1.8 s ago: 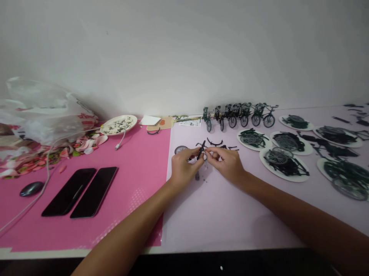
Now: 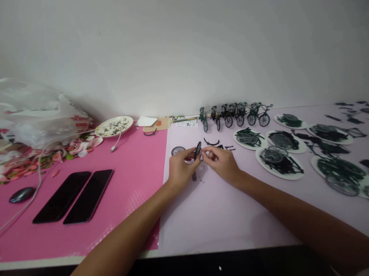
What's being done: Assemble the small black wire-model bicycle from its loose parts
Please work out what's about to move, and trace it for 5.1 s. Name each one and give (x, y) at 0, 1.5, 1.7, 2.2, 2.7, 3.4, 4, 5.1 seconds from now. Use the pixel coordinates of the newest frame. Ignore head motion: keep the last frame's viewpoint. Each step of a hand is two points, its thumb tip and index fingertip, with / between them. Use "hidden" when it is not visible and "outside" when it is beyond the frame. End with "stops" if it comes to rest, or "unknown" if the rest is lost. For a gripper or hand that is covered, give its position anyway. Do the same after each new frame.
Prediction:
black model bicycle frame with one wheel: (197, 152) (202, 146) (196, 148) (200, 151) (199, 151) (198, 151) (200, 150) (198, 154)
left hand: (199, 157)/(201, 149) (195, 151)/(191, 142) (195, 152)/(187, 142) (195, 150)/(197, 149) (193, 150)/(195, 148) (195, 153)/(195, 148) (197, 151)/(192, 138) (194, 150)/(196, 151)
right hand: (204, 153)/(202, 154) (205, 149)/(206, 137) (202, 153)/(206, 136) (203, 149)/(203, 153) (201, 152)/(200, 150) (198, 157)/(204, 151) (203, 150)/(203, 144) (201, 152)/(200, 152)

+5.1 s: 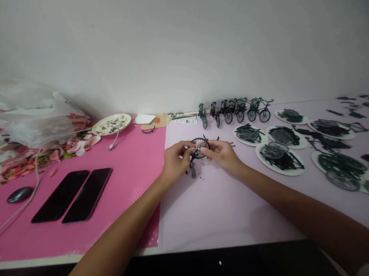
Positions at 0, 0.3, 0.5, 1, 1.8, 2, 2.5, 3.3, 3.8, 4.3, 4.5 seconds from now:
black model bicycle frame with one wheel: (197, 151) (197, 151) (197, 151) (197, 152) (197, 152) (197, 152) (197, 151) (197, 152) (197, 152) (201, 137) (199, 139)
left hand: (193, 148)/(195, 148) (192, 149)/(196, 149) (195, 148)/(197, 149) (195, 149)/(197, 150) (195, 150)/(193, 147) (195, 150)/(191, 147) (197, 150)/(189, 147) (193, 149)/(194, 150) (193, 149)/(195, 150) (192, 146)/(184, 143) (202, 149)/(199, 157)
right hand: (199, 149)/(199, 149) (199, 150)/(199, 150) (199, 150)/(199, 151) (199, 150)/(201, 154) (199, 151)/(198, 152) (199, 151)/(198, 152) (199, 151)/(198, 152) (199, 150)/(198, 151) (200, 149)/(200, 153) (207, 141)/(213, 131) (205, 143)/(211, 133)

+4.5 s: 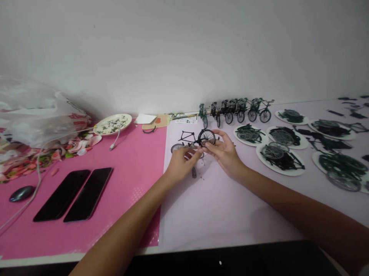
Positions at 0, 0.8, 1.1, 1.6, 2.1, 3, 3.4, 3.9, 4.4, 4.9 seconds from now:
black model bicycle frame with one wheel: (199, 139) (193, 145) (194, 146) (193, 146) (194, 147) (193, 147) (194, 145) (195, 145) (197, 146) (199, 144)
left hand: (203, 149)/(199, 157) (200, 146)/(202, 154) (203, 150)/(197, 162) (205, 149)/(203, 156) (205, 150)/(202, 157) (205, 150)/(201, 159) (203, 148)/(199, 156) (201, 146)/(201, 154) (202, 148)/(200, 158) (206, 151)/(205, 151)
right hand: (206, 143)/(211, 133) (204, 150)/(198, 149) (205, 150)/(200, 151) (205, 150)/(201, 152) (204, 150)/(201, 153) (204, 150)/(200, 154) (204, 149)/(201, 150) (204, 149)/(198, 147) (203, 150)/(202, 154) (205, 148)/(203, 149)

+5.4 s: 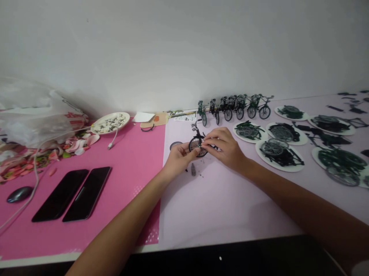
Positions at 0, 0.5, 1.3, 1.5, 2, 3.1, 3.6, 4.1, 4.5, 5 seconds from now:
left hand: (204, 148)/(204, 149) (204, 148)/(204, 147) (204, 148)/(204, 146) (204, 148)/(204, 147) (203, 148)/(204, 146) (204, 152)/(206, 145) (204, 154)/(206, 139) (200, 151)/(200, 141) (202, 151)/(202, 139) (202, 153)/(201, 152)

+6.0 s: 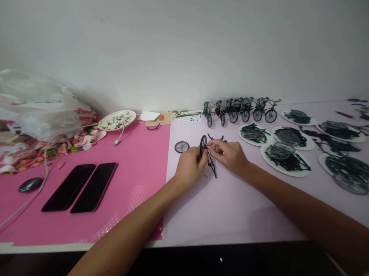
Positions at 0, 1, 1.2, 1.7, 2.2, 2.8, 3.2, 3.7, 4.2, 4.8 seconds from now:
left hand: (206, 151)/(201, 163) (206, 151)/(200, 163) (206, 151)/(200, 162) (204, 151)/(204, 158) (205, 149)/(202, 161) (204, 141)/(204, 148) (205, 145)/(204, 149) (208, 148)/(207, 150) (209, 147)/(210, 150) (206, 151)/(208, 150)

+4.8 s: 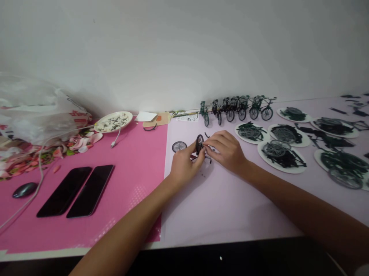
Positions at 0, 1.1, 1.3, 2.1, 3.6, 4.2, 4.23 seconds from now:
black model bicycle frame with one wheel: (200, 146) (201, 143) (201, 143) (201, 143) (186, 144) (181, 142) (181, 142)
left hand: (203, 151)/(205, 149) (200, 150)/(199, 138) (199, 150)/(198, 138) (199, 149)/(198, 137) (183, 140)/(183, 137) (178, 138)/(179, 136) (178, 138)/(178, 136)
right hand: (206, 146)/(202, 148) (203, 143)/(203, 147) (206, 144)/(204, 148) (201, 143)/(203, 148) (204, 145)/(202, 156) stops

